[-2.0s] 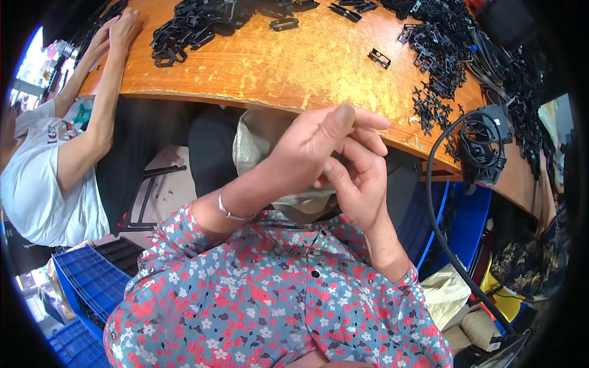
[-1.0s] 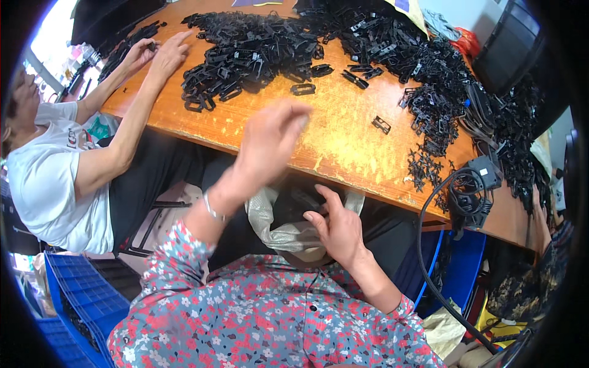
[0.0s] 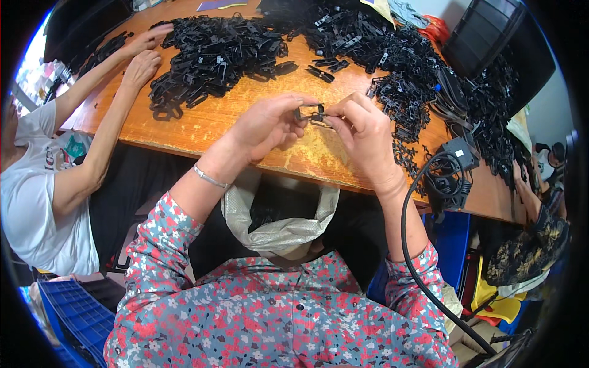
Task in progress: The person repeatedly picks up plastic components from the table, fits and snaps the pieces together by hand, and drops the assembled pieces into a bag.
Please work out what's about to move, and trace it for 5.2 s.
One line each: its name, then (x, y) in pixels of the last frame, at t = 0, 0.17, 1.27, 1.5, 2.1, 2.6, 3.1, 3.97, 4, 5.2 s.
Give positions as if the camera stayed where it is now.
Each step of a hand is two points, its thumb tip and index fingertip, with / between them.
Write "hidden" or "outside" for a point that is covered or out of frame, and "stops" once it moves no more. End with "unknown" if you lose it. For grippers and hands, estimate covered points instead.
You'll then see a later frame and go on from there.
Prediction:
black plastic buckle frame: (309, 111) (311, 122) (330, 132) (332, 130) (343, 126) (321, 131) (324, 140) hidden hidden hidden
black plastic buckle lever: (320, 74) (320, 74) (320, 74) (328, 75) (325, 82) (314, 114) (318, 122) hidden hidden hidden
left hand: (299, 100)/(316, 103) (307, 107)/(321, 115) (330, 116)/(336, 119) (323, 82)/(326, 72) (319, 91)/(320, 82) (312, 127)/(315, 110) (321, 137)/(320, 112) (341, 121)/(362, 152) (334, 123)/(357, 149) (281, 81)/(287, 65)
right hand: (330, 119)/(333, 114) (328, 120)/(328, 115) (342, 131)/(328, 139) (342, 131)/(329, 136) (351, 130)/(339, 129) (324, 138)/(322, 129) (316, 147)/(328, 138) (306, 174)/(300, 169) (303, 176)/(298, 171) (390, 117)/(393, 105)

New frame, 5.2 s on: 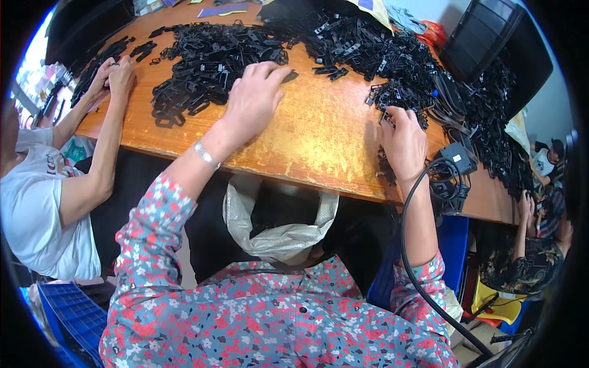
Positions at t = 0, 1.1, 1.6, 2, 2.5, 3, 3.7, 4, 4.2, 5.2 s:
black plastic buckle frame: hidden (315, 123) (316, 125) (316, 125) (316, 128) (315, 129) (316, 130) (323, 133) (342, 129) (344, 125)
black plastic buckle insert: (386, 117) (342, 128) (339, 135) (335, 136) (341, 121) (318, 124) hidden hidden hidden hidden
left hand: (280, 89)/(286, 73) (307, 115)/(309, 110) (309, 131)/(309, 117) (306, 130)/(306, 118) (305, 131)/(309, 119) (307, 132)/(309, 120) (311, 136)/(313, 124) (320, 126)/(319, 124) (338, 115)/(337, 113) (326, 104)/(327, 94)
right hand: (387, 123)/(389, 111) (348, 124)/(350, 125) (352, 130)/(358, 131) (344, 134)/(349, 136) (347, 121)/(349, 117) (328, 124)/(328, 121) (322, 132)/(325, 129) (328, 128)/(334, 129) (353, 121)/(336, 129) (347, 132)/(338, 125)

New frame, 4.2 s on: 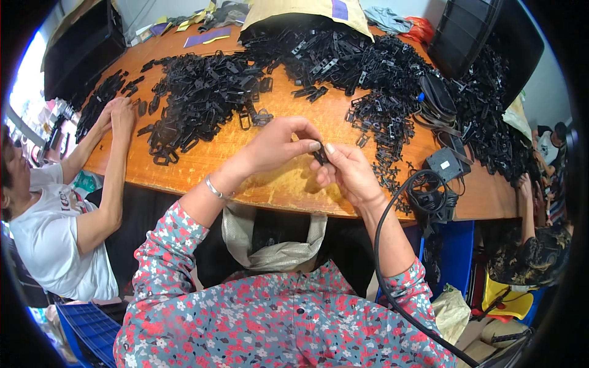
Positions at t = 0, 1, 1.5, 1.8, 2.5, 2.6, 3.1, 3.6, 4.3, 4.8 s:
black plastic buckle frame: (320, 155) (321, 151) (303, 162) (301, 174) (297, 202) (296, 208) (284, 216) hidden hidden hidden
black plastic buckle lever: hidden (302, 133) (295, 150) (305, 168) hidden hidden hidden hidden hidden hidden
black plastic buckle frame: hidden hidden hidden hidden hidden hidden hidden hidden (257, 134) (275, 142)
black plastic buckle insert: hidden hidden hidden hidden hidden hidden hidden hidden (335, 135) (315, 142)
left hand: (314, 142)/(314, 139) (302, 133)/(304, 120) (293, 164)/(298, 140) (300, 178)/(303, 156) (299, 157)/(332, 178) (293, 159)/(329, 179) (276, 165)/(300, 177) (260, 128)/(263, 110) (252, 137)/(254, 129) (271, 134)/(267, 130)
right hand: (329, 146)/(315, 154) (323, 158)/(317, 150) (299, 173)/(305, 161) (302, 180)/(309, 167) (287, 204)/(281, 199) (285, 208)/(280, 204) (286, 224)/(280, 225) (286, 238)/(289, 224) (346, 140)/(345, 135) (323, 139)/(326, 136)

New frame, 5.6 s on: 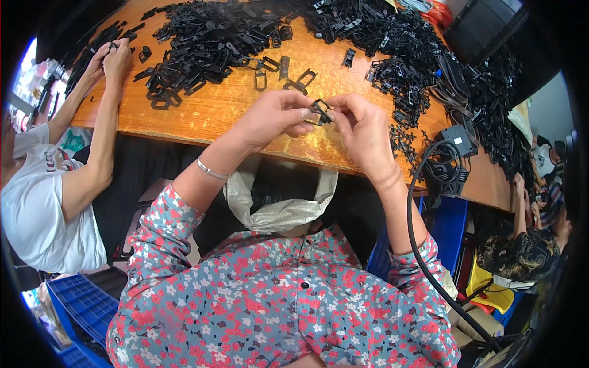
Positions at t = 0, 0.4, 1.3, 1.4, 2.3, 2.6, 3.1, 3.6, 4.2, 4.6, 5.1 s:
black plastic buckle frame: (313, 117) (313, 117) (322, 137) (321, 135) (339, 150) (337, 145) (351, 136) (343, 140) (339, 149) (313, 157) (290, 158)
black plastic buckle lever: (349, 58) (349, 58) (349, 58) (349, 58) (351, 63) (352, 64) (355, 86) (342, 120) (335, 139) hidden hidden
left hand: (310, 115)/(313, 109) (321, 130)/(325, 112) (320, 132)/(324, 120) (319, 127)/(323, 118) (352, 61)/(343, 52) (338, 64)/(337, 60) (354, 87)/(351, 84) (337, 135)/(343, 115) (338, 154)/(342, 135) (316, 98)/(353, 129) (281, 98)/(307, 102)
right hand: (335, 115)/(335, 107) (333, 115)/(330, 110) (330, 132)/(332, 121) (328, 137)/(330, 125) (342, 148)/(337, 140) (336, 149)/(331, 141) (351, 142)/(346, 133) (342, 149)/(343, 136) (334, 153)/(350, 135) (310, 165)/(305, 162) (281, 170)/(279, 164)

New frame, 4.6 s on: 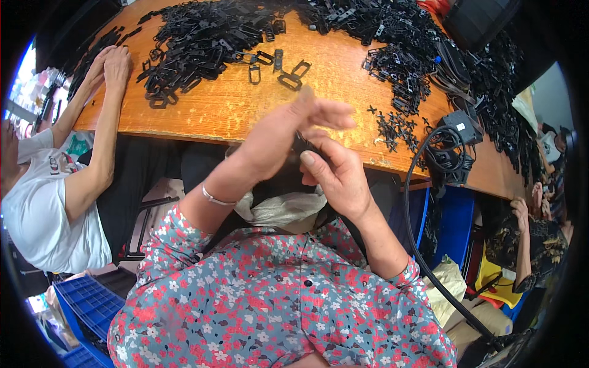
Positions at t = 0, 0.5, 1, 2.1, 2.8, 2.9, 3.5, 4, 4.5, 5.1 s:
black plastic buckle frame: (306, 147) (282, 148) hidden hidden hidden hidden hidden hidden hidden hidden
black plastic buckle frame: (289, 81) (289, 81) (289, 81) (303, 90) (303, 91) (301, 92) (312, 92) (327, 103) stops
black plastic buckle insert: hidden hidden hidden (360, 86) (337, 77) (335, 74) (322, 97) (335, 98) (347, 96) (331, 94)
left hand: (304, 86)/(345, 116) (270, 89)/(297, 92) (268, 123)/(281, 117) (298, 97)/(295, 92) (298, 99)/(298, 85) (297, 99)/(296, 85) (322, 102)/(320, 88) (327, 102)/(328, 96) (319, 100)/(326, 91) (316, 105)/(323, 85)
right hand: (303, 155)/(299, 152) (273, 161)/(272, 156) (273, 184)/(276, 171) (376, 92)/(376, 83) (345, 84)/(348, 77) (347, 80)/(347, 77) (326, 108)/(332, 92) (339, 109)/(342, 96) (354, 99)/(354, 89) (336, 103)/(337, 108)

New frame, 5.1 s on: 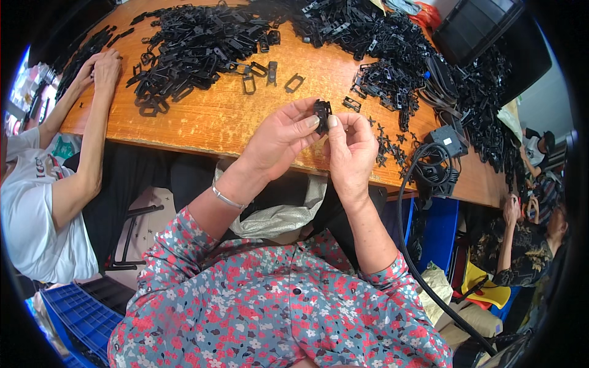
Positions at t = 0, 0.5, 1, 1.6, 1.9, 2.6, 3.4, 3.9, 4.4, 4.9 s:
black plastic buckle frame: (321, 118) (323, 117) (329, 136) (330, 154) (321, 160) (323, 196) (327, 165) (316, 176) (314, 175) (310, 209)
black plastic buckle lever: hidden hidden hidden (318, 41) (319, 59) (335, 89) (306, 152) (313, 163) (309, 161) hidden
left hand: (311, 121)/(318, 101) (319, 127)/(324, 105) (330, 124)/(345, 124) (306, 39)/(323, 29) (302, 51)/(323, 47) (324, 86)/(339, 86) (299, 152)/(305, 134) (317, 182)/(319, 155) (301, 158)/(311, 154) (313, 165)/(341, 183)
right hand: (331, 120)/(332, 124) (325, 122)/(333, 123) (334, 133)/(325, 137) (328, 151)/(323, 149) (318, 159)/(312, 155) (320, 199)/(310, 192) (318, 179)/(325, 166) (307, 182)/(322, 167) (305, 187)/(308, 173) (296, 208)/(290, 201)

